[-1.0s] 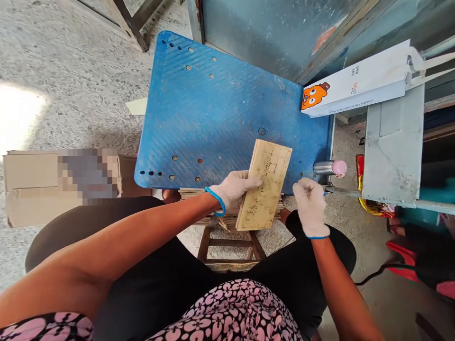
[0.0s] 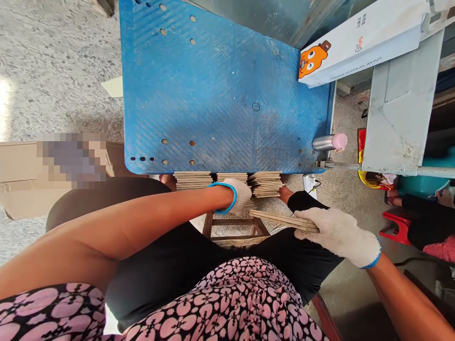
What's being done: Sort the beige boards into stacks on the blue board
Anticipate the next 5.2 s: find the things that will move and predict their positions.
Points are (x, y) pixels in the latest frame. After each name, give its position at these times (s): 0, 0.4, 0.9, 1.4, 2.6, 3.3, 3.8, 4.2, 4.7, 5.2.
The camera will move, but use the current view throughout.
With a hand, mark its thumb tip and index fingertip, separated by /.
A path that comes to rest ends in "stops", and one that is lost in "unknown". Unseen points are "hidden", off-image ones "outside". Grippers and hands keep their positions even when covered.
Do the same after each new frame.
small stack of beige boards: (283, 220) (285, 215) (275, 208) hidden hidden hidden hidden hidden hidden hidden
left hand: (237, 217)/(245, 204) (233, 209)/(241, 201) (233, 206)/(241, 198) (232, 208)/(238, 200) (273, 249)/(269, 237) unknown
right hand: (298, 232)/(294, 221) (300, 226)/(295, 215) (281, 217)/(281, 212) (261, 208)/(260, 208) (247, 207)/(245, 206) (245, 197)/(242, 201) unknown

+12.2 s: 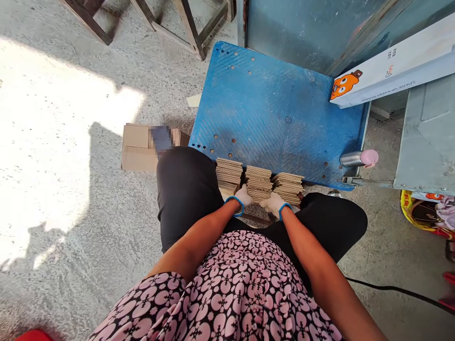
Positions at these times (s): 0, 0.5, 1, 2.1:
right hand: (257, 200)/(260, 198) (257, 205)/(262, 198) (263, 205)/(265, 200) (252, 201)/(251, 194)

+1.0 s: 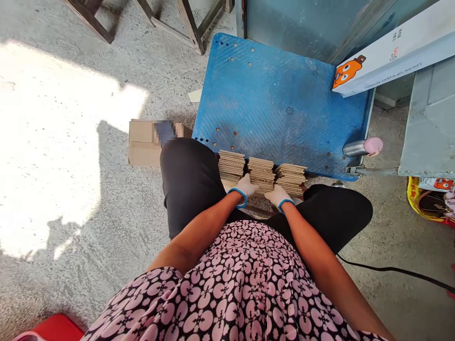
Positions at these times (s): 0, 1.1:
left hand: (256, 189)/(253, 181) (225, 195)/(228, 183)
right hand: (265, 196)/(268, 191) (254, 192)/(254, 185)

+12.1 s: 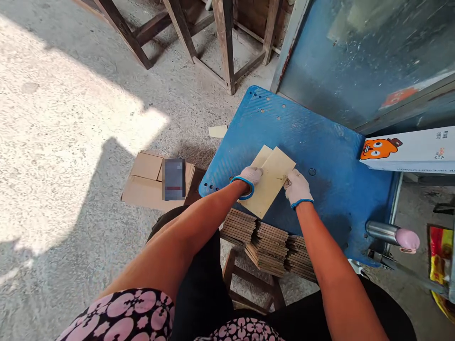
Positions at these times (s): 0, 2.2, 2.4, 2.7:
beige board: (269, 181) (259, 178) stops
right hand: (286, 170)/(289, 171) (267, 177)/(267, 174) stops

